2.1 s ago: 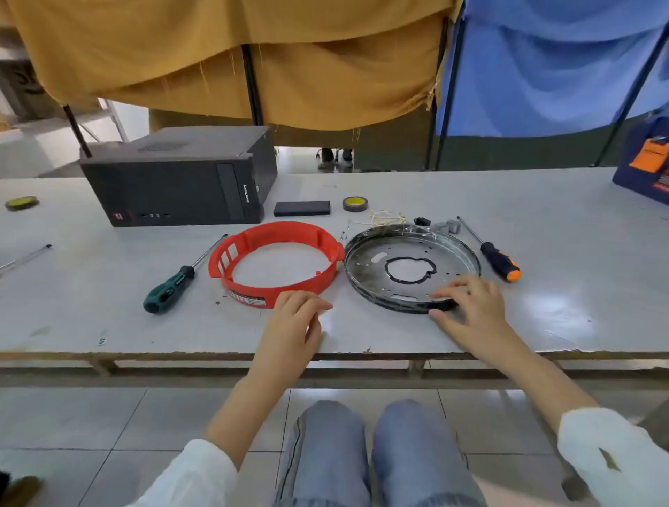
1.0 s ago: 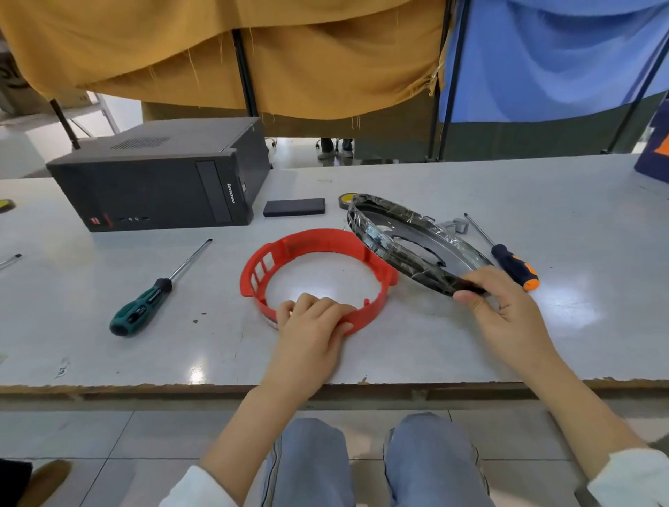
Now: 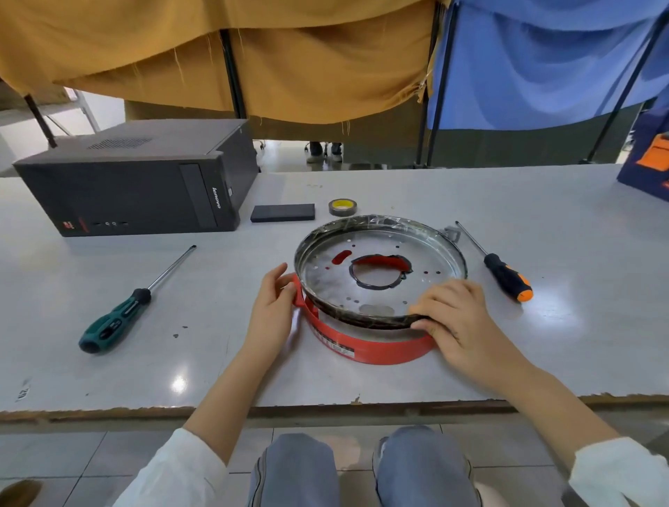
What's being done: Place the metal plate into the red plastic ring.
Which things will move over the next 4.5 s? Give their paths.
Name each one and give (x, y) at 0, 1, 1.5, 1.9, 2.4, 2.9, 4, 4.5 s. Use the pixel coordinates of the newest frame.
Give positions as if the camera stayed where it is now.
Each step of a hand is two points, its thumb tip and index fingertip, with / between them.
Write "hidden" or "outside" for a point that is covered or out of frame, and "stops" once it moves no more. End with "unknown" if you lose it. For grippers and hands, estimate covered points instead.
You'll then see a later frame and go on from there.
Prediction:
round perforated metal plate: (379, 271) (382, 289) (361, 309) (368, 316) hidden hidden hidden hidden
left hand: (288, 283)/(284, 263) (297, 237)/(316, 239) (293, 237)/(309, 235) unknown
right hand: (415, 314)/(407, 317) (427, 227)/(420, 220) (418, 242)/(420, 216) unknown

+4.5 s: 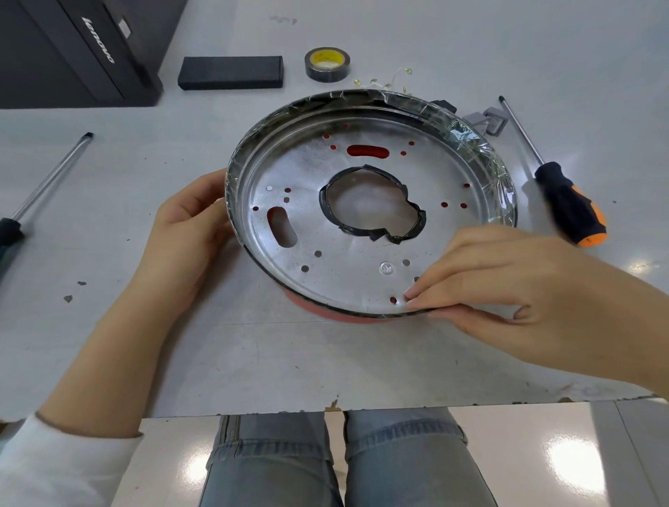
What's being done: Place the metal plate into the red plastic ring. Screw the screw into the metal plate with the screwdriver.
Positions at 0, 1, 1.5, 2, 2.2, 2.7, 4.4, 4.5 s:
navy and orange screwdriver: (550, 175) (550, 175) (550, 175) (550, 175) (550, 175) (542, 177) (542, 114) (543, 116)

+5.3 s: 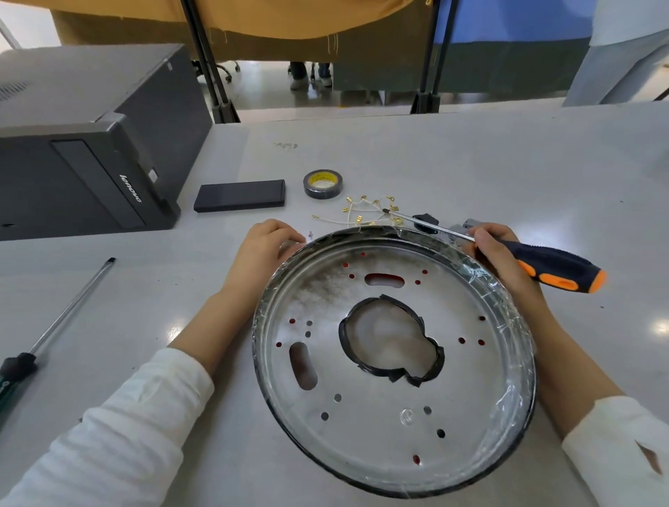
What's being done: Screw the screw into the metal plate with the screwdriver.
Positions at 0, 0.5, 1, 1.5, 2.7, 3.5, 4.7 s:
navy and orange screwdriver: (498, 247) (499, 247) (564, 265) outside (613, 280) (387, 297) (389, 330)
left hand: (294, 247)/(298, 242) (290, 238)/(290, 243) (265, 225)/(266, 212) (356, 352)/(356, 357) (398, 418)/(408, 433) (248, 304)/(249, 311) (421, 422)/(368, 406)
right hand: (472, 232)/(470, 232) (475, 230)/(472, 231) (528, 243)/(520, 236) outside (612, 223)/(626, 271) (373, 301)/(370, 286) (398, 414)/(405, 414)

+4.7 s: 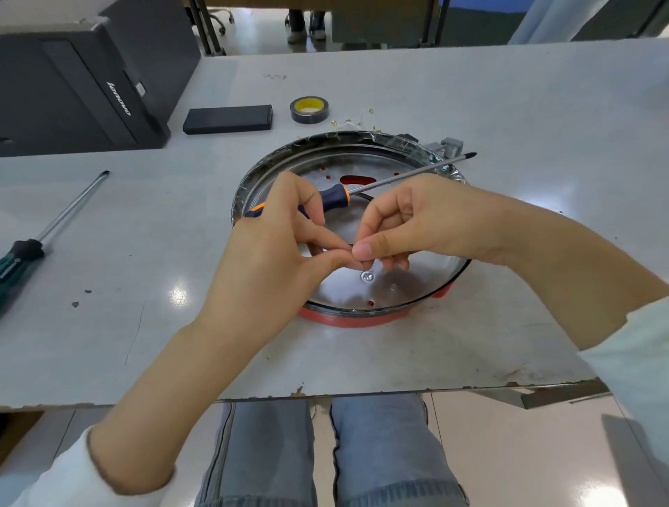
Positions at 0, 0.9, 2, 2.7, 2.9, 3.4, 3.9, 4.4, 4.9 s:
small silver screw: (353, 249) (359, 250) (356, 252) (371, 300) stops
left hand: (370, 254)/(320, 223) (355, 316)/(323, 300) (358, 307)/(323, 302) (350, 305)/(320, 303) stops
right hand: (354, 258)/(360, 257) (355, 241)/(365, 247) (350, 252)/(358, 257) (363, 302)/(370, 305) (363, 298)/(372, 302) (355, 302)/(376, 290) (359, 305)/(368, 300) (352, 298)/(370, 299) (348, 297)/(367, 300)

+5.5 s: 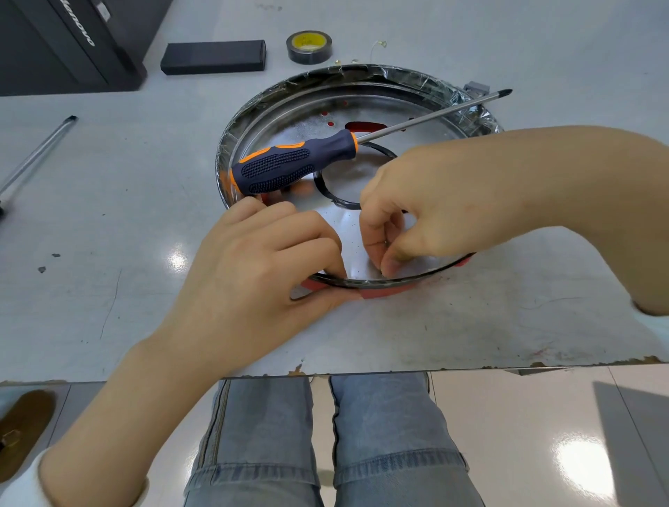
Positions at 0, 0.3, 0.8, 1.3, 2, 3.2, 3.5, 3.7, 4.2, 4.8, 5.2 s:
navy and orange screwdriver: (362, 140) (362, 140) (362, 140) (364, 140) outside outside outside outside outside outside outside
left hand: (361, 272)/(321, 273) (362, 273)/(322, 274) (359, 279)/(327, 272) (363, 282)/(331, 274) (367, 245)/(376, 240) (381, 266)/(394, 266) (386, 270)/(392, 266) (388, 271)/(391, 263) (387, 269)/(390, 267) stops

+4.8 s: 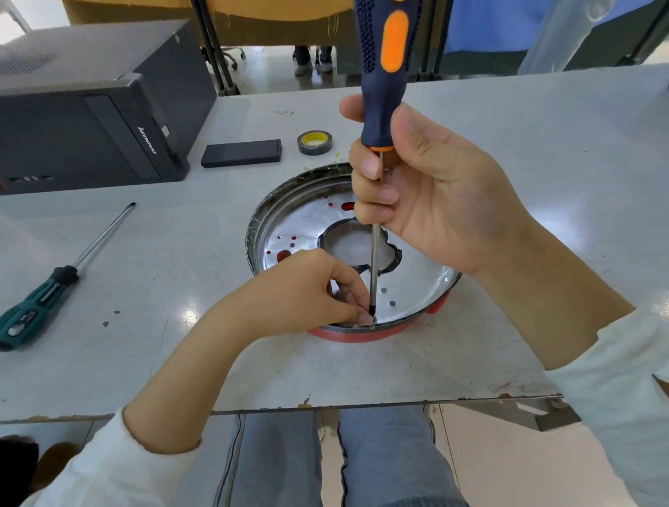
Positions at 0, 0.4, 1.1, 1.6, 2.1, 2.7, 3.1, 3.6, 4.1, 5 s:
navy and orange screwdriver: (379, 138) (376, 139) (375, 141) (378, 144) (377, 146) (382, 138) (377, 141) (376, 137) (370, 141) (363, 146)
left hand: (375, 317)/(372, 316) (374, 318)/(372, 316) (373, 319)/(371, 316) (372, 316)/(377, 313) (370, 318)/(374, 316) (386, 304)/(383, 313) (386, 304)/(386, 303) (376, 295)/(383, 306) (379, 294)/(384, 301) (377, 295)/(385, 300)
right hand: (385, 124)/(337, 123) (379, 128)/(330, 124) (378, 129)/(329, 125) (380, 133)/(336, 127) (373, 144)/(348, 134) (378, 152)/(341, 121) (349, 182)/(347, 140) (369, 157)/(341, 134) (353, 166)/(324, 127) (356, 145)/(314, 130)

